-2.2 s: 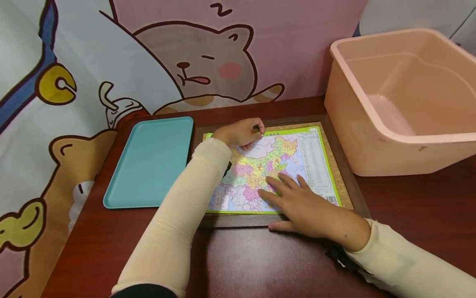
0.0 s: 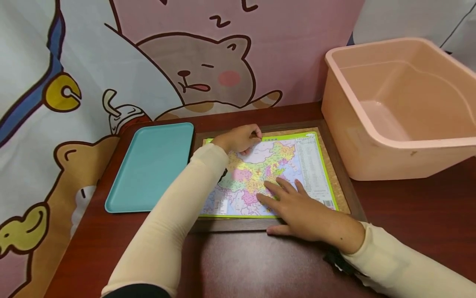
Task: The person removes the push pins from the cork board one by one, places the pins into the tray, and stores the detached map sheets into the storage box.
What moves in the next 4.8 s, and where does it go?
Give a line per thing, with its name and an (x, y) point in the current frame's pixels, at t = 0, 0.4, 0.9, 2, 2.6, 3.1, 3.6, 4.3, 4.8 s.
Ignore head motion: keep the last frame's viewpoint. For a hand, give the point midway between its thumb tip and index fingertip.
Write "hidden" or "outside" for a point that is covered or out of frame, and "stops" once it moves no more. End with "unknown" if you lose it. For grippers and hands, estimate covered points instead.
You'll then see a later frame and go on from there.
small silver push pin: (260, 139) (260, 139) (259, 138) (241, 139) (225, 136) (217, 138) (204, 142) (189, 148) (183, 154)
left hand: (266, 140) (265, 140) (264, 140) (245, 140) (231, 137) (222, 139) (209, 143) (194, 148) (188, 154)

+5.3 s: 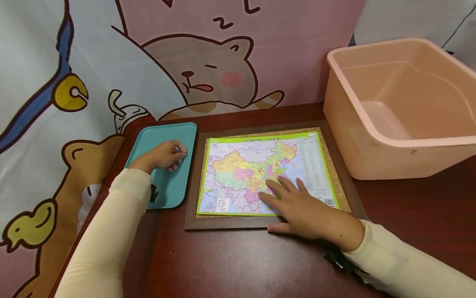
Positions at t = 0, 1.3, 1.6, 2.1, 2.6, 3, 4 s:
left hand: (190, 153) (194, 136) (199, 134) (209, 139) (214, 143) (217, 142) (221, 150)

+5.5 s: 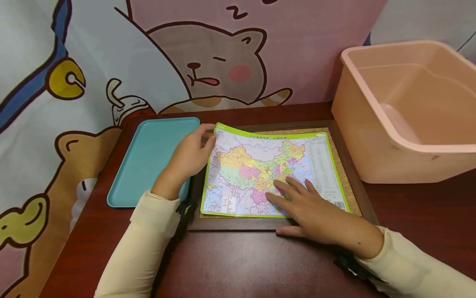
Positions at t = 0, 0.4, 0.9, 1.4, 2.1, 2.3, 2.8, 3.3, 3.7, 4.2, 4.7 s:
green-bordered map sheet of China: (271, 172) (272, 172) (272, 170) (272, 169) (271, 169) (271, 169) (269, 164) (266, 154) (264, 147) (265, 143) (267, 142)
left hand: (222, 131) (217, 124) (222, 129) (225, 131) (226, 136) (225, 135) (221, 131) (214, 123) (210, 119) stops

